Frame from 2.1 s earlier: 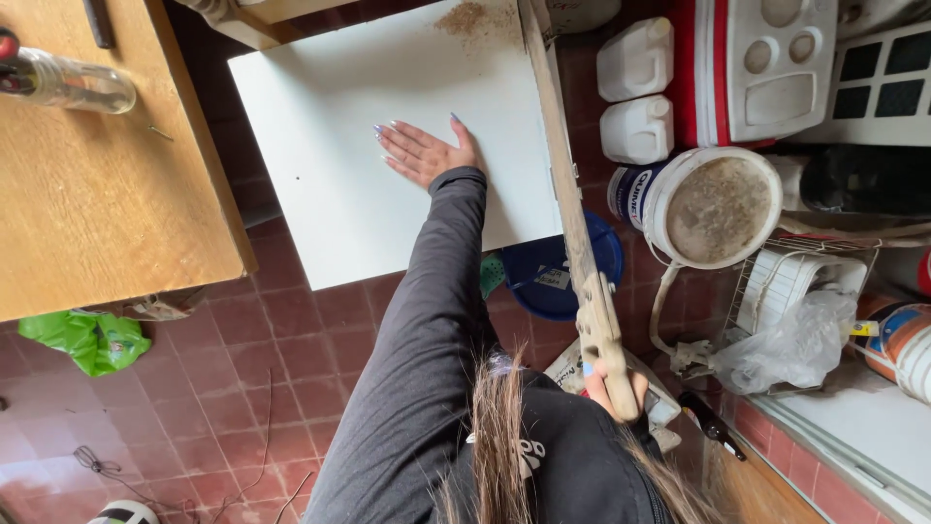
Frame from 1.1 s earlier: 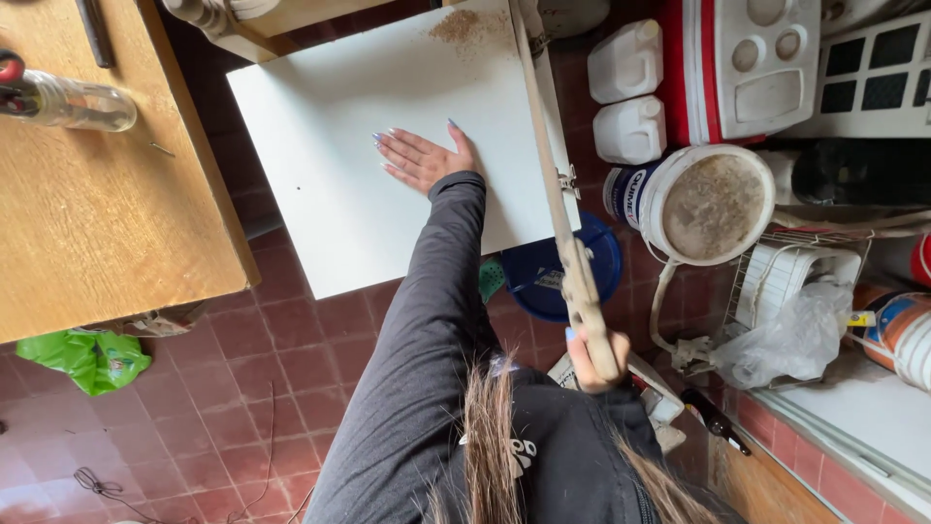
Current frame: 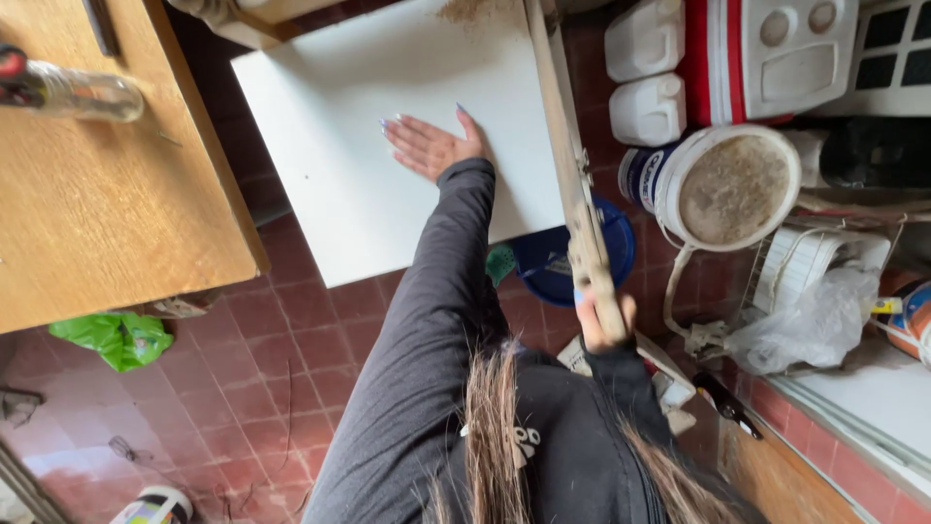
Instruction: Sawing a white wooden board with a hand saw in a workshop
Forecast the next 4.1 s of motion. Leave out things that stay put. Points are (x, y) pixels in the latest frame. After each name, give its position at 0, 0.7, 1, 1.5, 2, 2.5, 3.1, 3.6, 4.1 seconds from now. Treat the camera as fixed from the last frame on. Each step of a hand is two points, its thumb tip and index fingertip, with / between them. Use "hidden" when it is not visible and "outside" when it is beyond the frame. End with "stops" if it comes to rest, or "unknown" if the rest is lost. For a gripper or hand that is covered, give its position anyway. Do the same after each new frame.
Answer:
hand saw with wooden handle: (566, 167) (577, 198) (549, 152) (561, 160) (571, 192) (588, 200) (580, 212) (592, 224) (587, 202)
right hand: (584, 292)/(584, 297) (597, 325)/(597, 331) (569, 263)/(571, 274) (579, 285)/(582, 299) (606, 319)/(596, 334) (614, 320)/(606, 345) (610, 342)/(606, 355) (620, 371)/(611, 359) (620, 338)/(610, 340)

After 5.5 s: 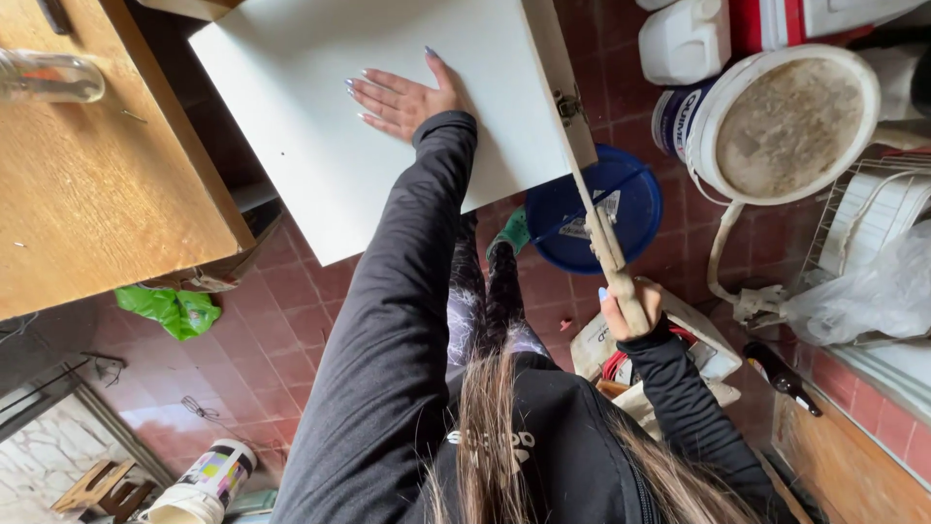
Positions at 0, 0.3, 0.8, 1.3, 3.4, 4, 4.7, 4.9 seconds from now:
hand saw with wooden handle: (566, 146) (569, 160) (566, 166) (568, 168) outside (712, 157) (729, 132) (667, 161)
left hand: (428, 55)/(361, 74) (426, 55)/(359, 74) (426, 54)/(359, 73) (426, 55)/(359, 73) (437, 60)/(368, 76) (442, 71)/(372, 77) (297, 187)/(328, 220) (298, 182)/(324, 211)
right hand: (609, 287)/(608, 293) (607, 287)/(609, 299) (597, 289)/(597, 303) (597, 292)/(597, 305) (871, 265)/(796, 280) (718, 417)/(710, 424) (745, 366)/(722, 403) (718, 379)/(699, 420)

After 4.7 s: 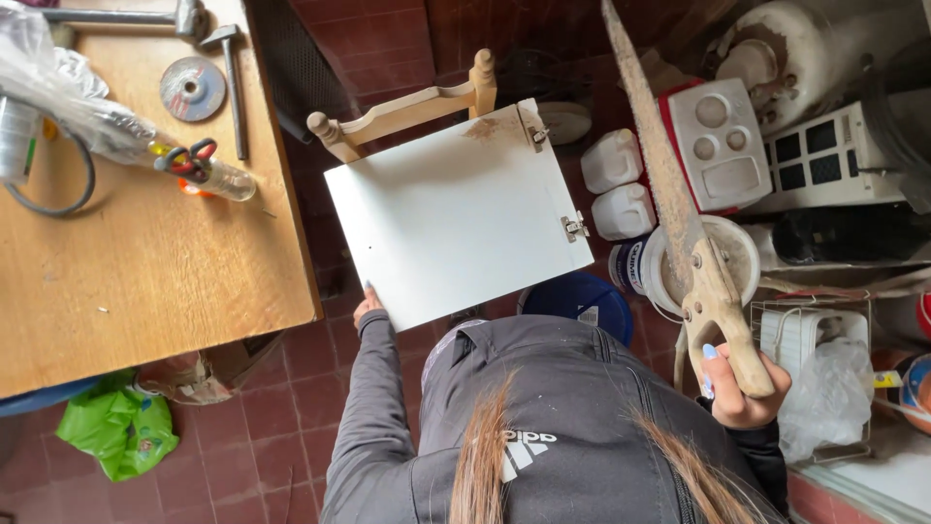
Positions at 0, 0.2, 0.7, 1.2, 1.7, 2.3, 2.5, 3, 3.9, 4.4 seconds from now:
hand saw with wooden handle: (678, 211) (652, 222) (597, 225) (575, 207) (603, 235) (573, 192) (549, 160) (552, 175) (580, 200) (580, 210)
left hand: (365, 277)/(379, 307) (366, 273)/(373, 303) (362, 275)/(365, 298) (461, 231)/(415, 220) (470, 202)/(425, 209) (474, 206)/(431, 211) stops
right hand: (719, 348)/(712, 362) (706, 354)/(702, 368) (646, 329)/(641, 334) (623, 297)/(612, 303) (647, 351)/(661, 360) (606, 265)/(605, 267) (585, 248)/(590, 253) (590, 260)/(589, 267) (616, 273)/(615, 278) (631, 309)/(627, 308)

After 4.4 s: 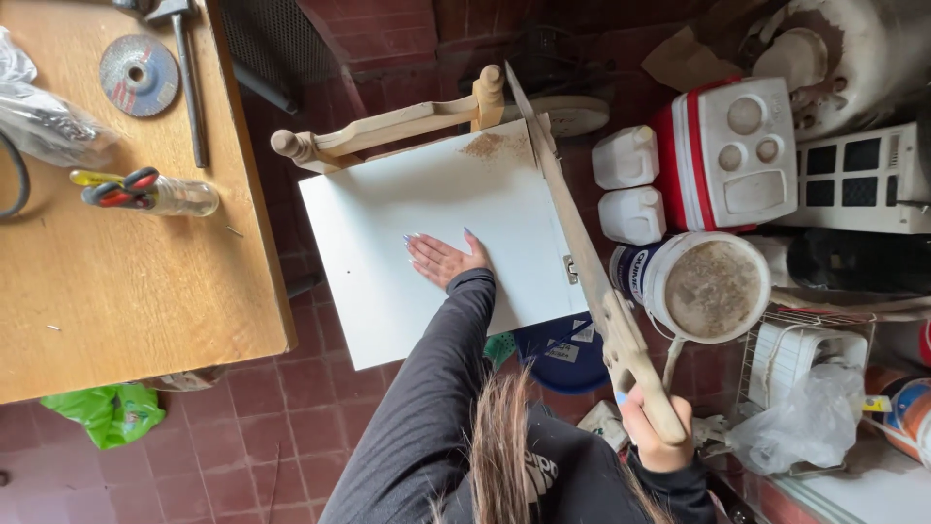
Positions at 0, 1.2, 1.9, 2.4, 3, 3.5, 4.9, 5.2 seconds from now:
hand saw with wooden handle: (582, 259) (586, 277) (551, 221) (554, 214) (567, 241) (566, 248) (550, 205) (563, 243)
right hand: (627, 384)/(623, 381) (625, 415)/(620, 411) (579, 343)/(578, 352) (583, 324)/(581, 333) (591, 360)/(593, 371) (595, 375)/(593, 383) (580, 308)/(578, 317) (594, 356)/(598, 371)

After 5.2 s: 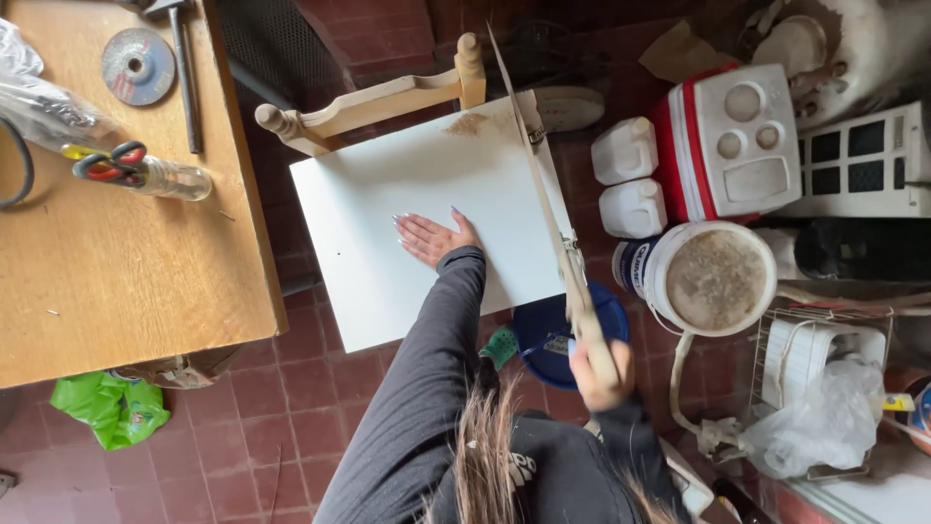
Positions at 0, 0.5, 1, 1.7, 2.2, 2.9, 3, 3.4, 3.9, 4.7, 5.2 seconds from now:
hand saw with wooden handle: (551, 218) (549, 204) (544, 196) (558, 244) (560, 243) (544, 207) (534, 170) (548, 221) (554, 236) (526, 129) (522, 131)
right hand: (584, 332)/(588, 348) (586, 307)/(580, 317) (580, 294)/(577, 283) (586, 367)/(583, 369) (594, 356)/(590, 366) (578, 320)/(588, 324) (567, 271)/(567, 279) (591, 337)/(586, 345) (588, 357)/(582, 362) (562, 228)/(565, 218) (560, 235)/(560, 239)

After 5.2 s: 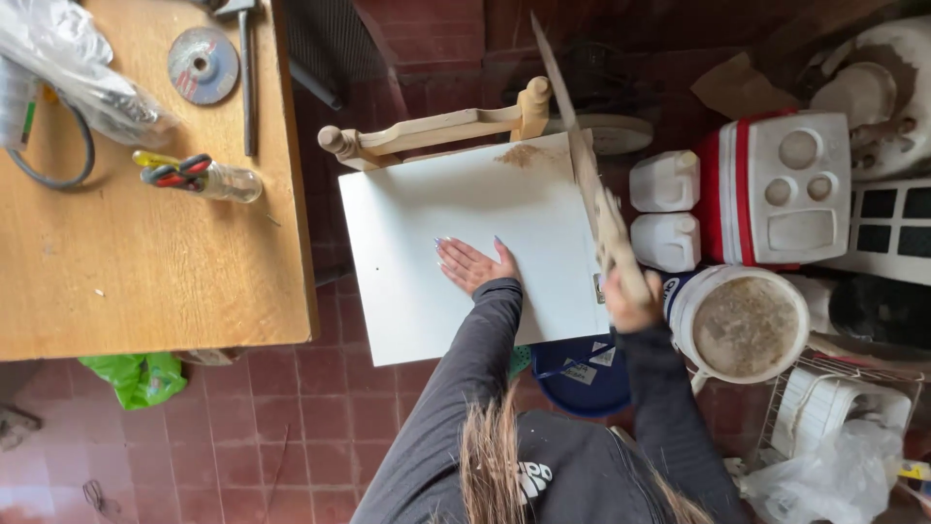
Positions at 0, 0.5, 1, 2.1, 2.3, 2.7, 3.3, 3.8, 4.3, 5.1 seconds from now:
hand saw with wooden handle: (586, 172) (585, 174) (592, 196) (589, 206) (586, 178) (590, 212) (575, 177) (792, 181) (781, 390) (803, 470)
left hand: (499, 240)/(450, 237) (501, 242)/(450, 239) (500, 245)/(450, 242) (498, 236)/(449, 235) (498, 236)/(450, 235) (499, 236)/(450, 235) (492, 234)/(443, 236) (493, 233)/(445, 234) (497, 232)/(447, 233) (461, 383)/(433, 352)
right hand: (613, 281)/(611, 285) (616, 278)/(619, 279) (630, 306)/(628, 304) (620, 312)/(616, 310) (610, 272)/(611, 271) (609, 314)/(613, 320) (603, 270)/(603, 272) (765, 362)/(773, 337) outside outside

